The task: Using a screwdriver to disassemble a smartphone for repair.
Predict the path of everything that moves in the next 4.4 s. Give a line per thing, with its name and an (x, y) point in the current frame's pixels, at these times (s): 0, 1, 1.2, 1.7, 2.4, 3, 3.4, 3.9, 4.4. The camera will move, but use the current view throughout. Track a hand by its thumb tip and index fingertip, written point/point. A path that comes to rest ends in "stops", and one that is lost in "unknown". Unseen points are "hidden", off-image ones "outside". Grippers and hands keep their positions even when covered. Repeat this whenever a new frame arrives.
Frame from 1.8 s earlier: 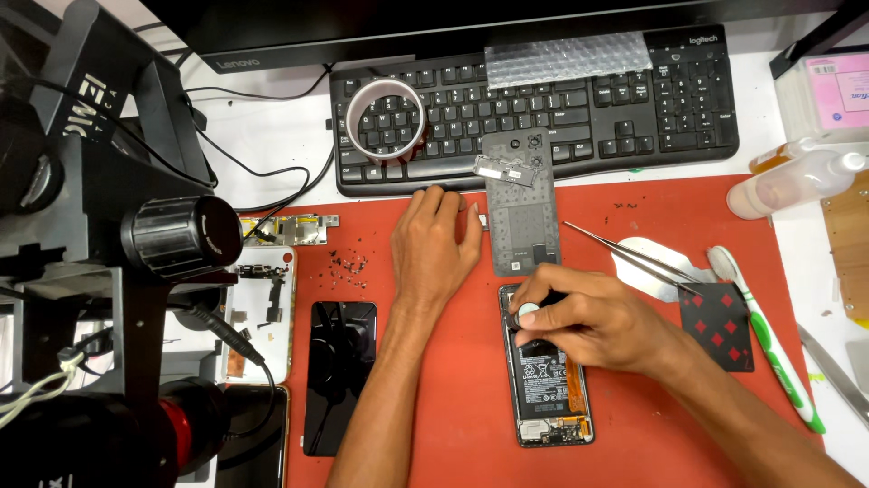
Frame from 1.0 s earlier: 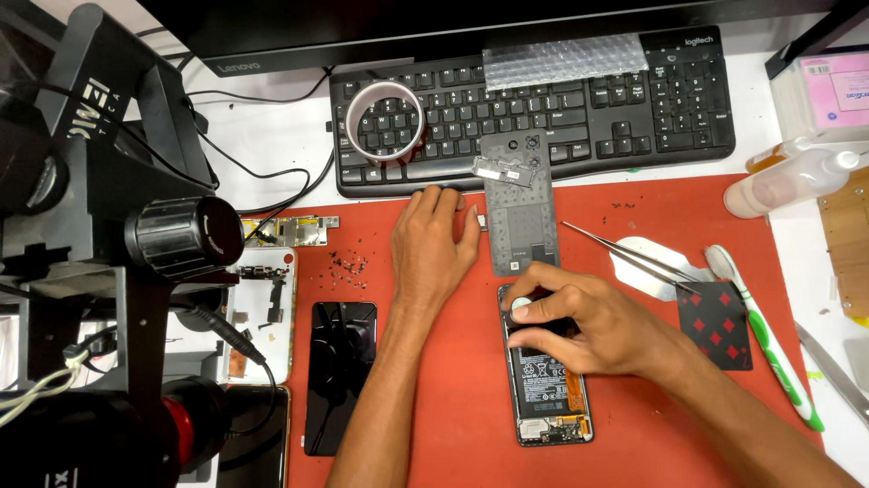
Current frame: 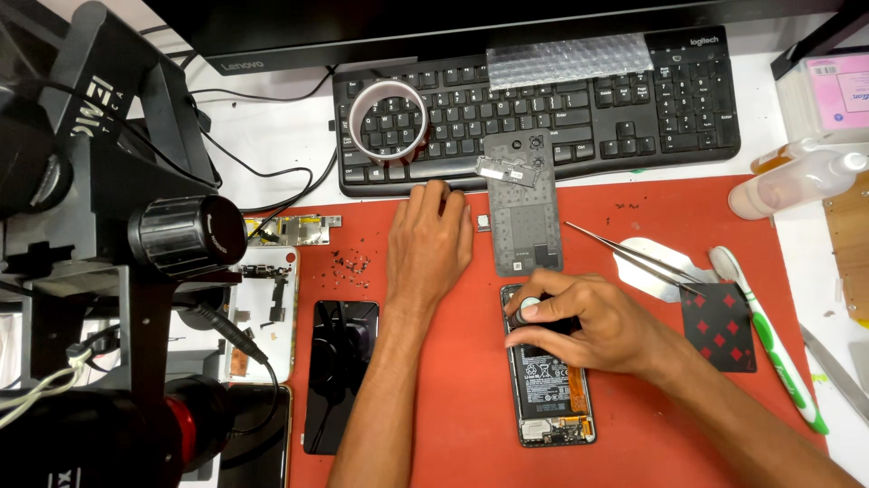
left hand: (463, 209)/(459, 208) (461, 204)/(457, 181) (461, 205)/(459, 180) (461, 207)/(458, 180) (463, 206)/(459, 181) (461, 207)/(459, 189) (464, 211)/(457, 207) stops

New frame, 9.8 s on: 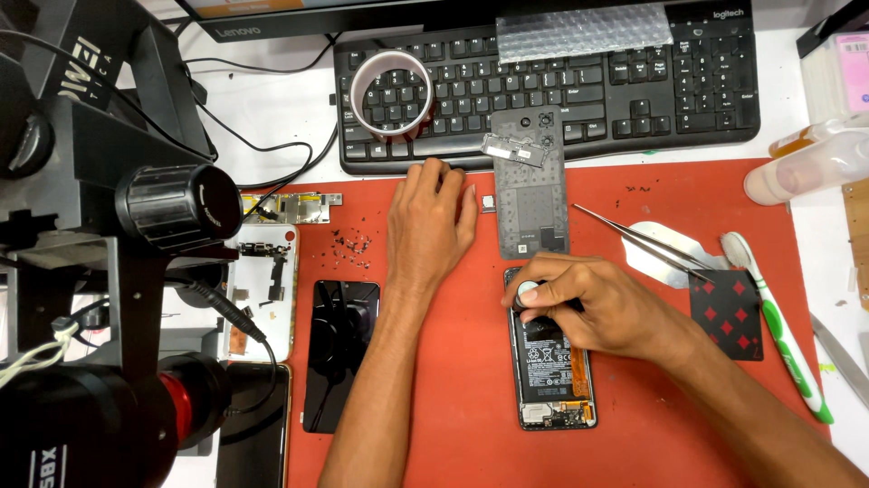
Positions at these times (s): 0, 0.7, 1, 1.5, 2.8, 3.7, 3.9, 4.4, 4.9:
black precision screwdriver: (524, 298) (694, 158) (737, 131) (710, 140) (619, 180) (624, 185) (624, 184) (619, 190) (606, 205)
left hand: (468, 191)/(461, 186) (468, 187)/(459, 184) (469, 187)/(458, 185) (468, 188)/(457, 186) (561, 225)/(558, 221) (552, 218)/(548, 227) stops
right hand: (516, 310)/(523, 298) (674, 170)/(756, 135) (716, 130)/(796, 92) (691, 144)/(758, 101) (611, 181)/(665, 150) (604, 190)/(680, 156) (606, 189)/(681, 155) (599, 198)/(675, 167) (589, 216)/(662, 199)

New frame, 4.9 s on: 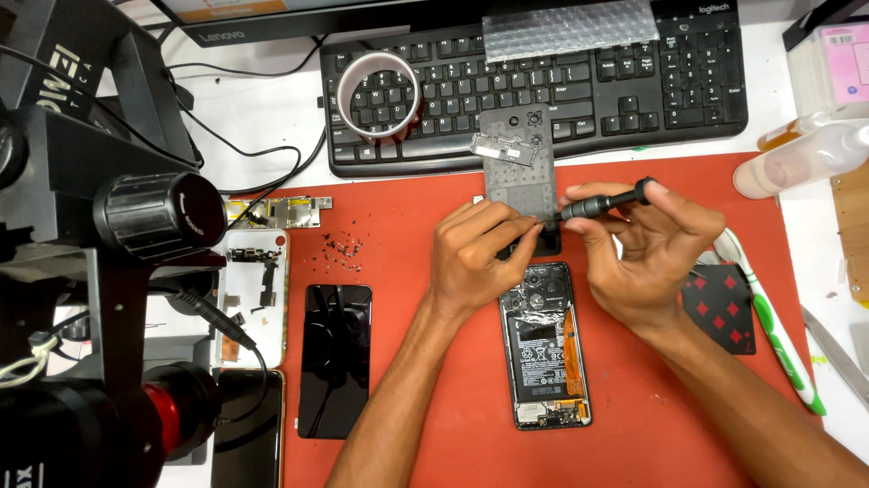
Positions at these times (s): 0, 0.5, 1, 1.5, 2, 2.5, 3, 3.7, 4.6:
black precision screwdriver: (595, 205) (612, 197) (610, 223) (607, 266) (619, 251) (622, 243) (638, 220) (633, 219) (627, 270)
left hand: (538, 218)/(534, 227) (553, 226)/(531, 212) (489, 199)/(472, 222) (493, 210)/(476, 211) (490, 206)/(477, 207) (476, 199)/(468, 207) (525, 222)/(522, 210) (549, 238)/(555, 246) (570, 243)/(571, 258)
right hand: (578, 216)/(649, 197) (602, 205)/(672, 187) (600, 235)/(653, 199) (591, 280)/(638, 241) (602, 260)/(654, 221) (607, 250)/(656, 207) (624, 224)/(699, 194) (615, 225)/(700, 202) (572, 252)/(580, 239)

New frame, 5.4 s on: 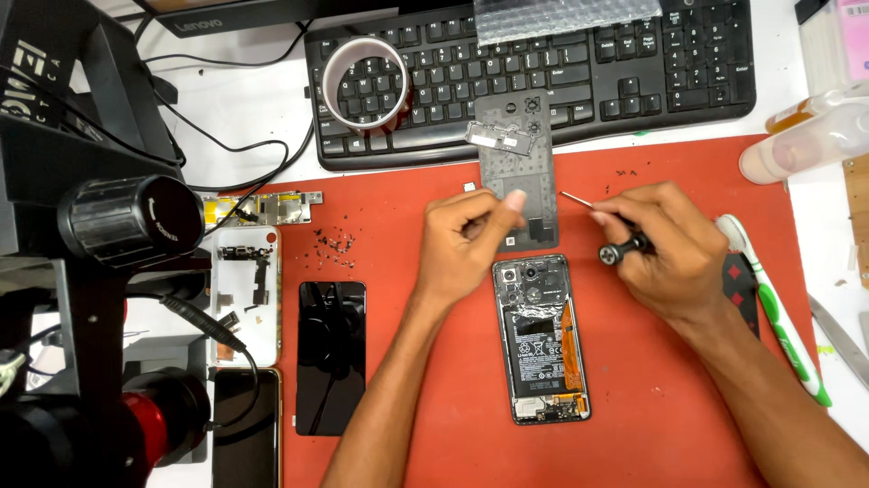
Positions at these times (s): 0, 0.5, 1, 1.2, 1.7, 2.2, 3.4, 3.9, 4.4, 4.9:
black precision screwdriver: (629, 247) (684, 188) (678, 188) (683, 191) (601, 279) (598, 284) (592, 298) (581, 304) (566, 262) (587, 248)
left hand: (519, 200)/(520, 235) (468, 174)/(463, 227) (470, 174)/(459, 230) (469, 174)/(462, 228) (485, 182)/(487, 220) (519, 227)/(521, 215) (522, 388)/(533, 250) (529, 402)/(540, 255) (516, 394)/(522, 261) (509, 378)/(509, 267)
right hand: (608, 207)/(603, 207) (681, 174)/(659, 162) (684, 185)/(651, 172) (679, 171)/(660, 167) (575, 249)/(579, 254) (584, 249)/(570, 254) (604, 277)/(553, 262) (567, 272)/(538, 265) (575, 264)/(553, 247) (572, 240)/(588, 219)

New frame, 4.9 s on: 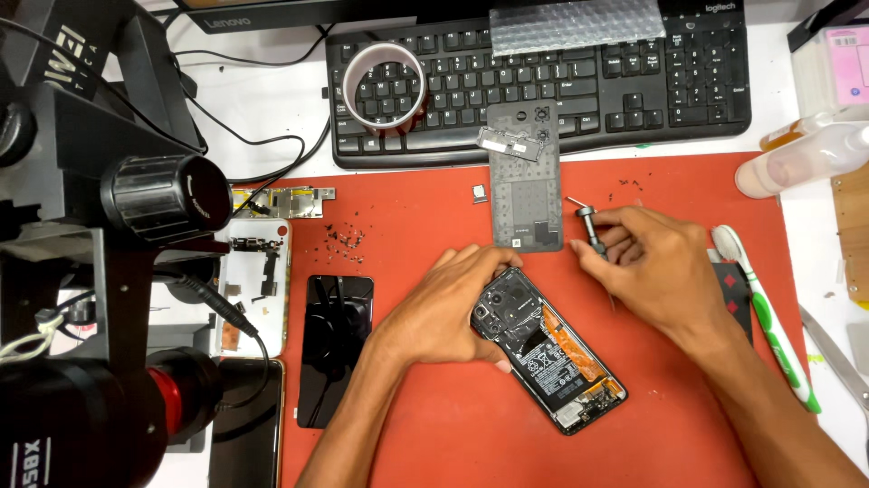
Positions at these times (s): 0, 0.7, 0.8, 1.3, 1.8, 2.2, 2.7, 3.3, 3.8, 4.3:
opened smartphone with exposed battery: (547, 347) (544, 343) (546, 343) (545, 338) (546, 341) (543, 349) (546, 351) (559, 328) (557, 307) (521, 310)
left hand: (514, 376)/(517, 269) (515, 366)/(527, 260) (511, 371)/(528, 252) (528, 333)/(535, 244) (521, 330)/(529, 271) (513, 333)/(517, 285) (524, 332)/(524, 287) (528, 317)/(510, 218) (532, 293)/(502, 208) (525, 296)/(528, 279)
right hand: (578, 245)/(594, 226) (563, 260)/(582, 250) (551, 299)/(551, 273) (545, 344)/(552, 322) (557, 317)/(541, 328) (544, 355)/(516, 295) (553, 361)/(510, 283) (571, 307)/(507, 260) (580, 299)/(524, 233) (514, 323)/(545, 230)

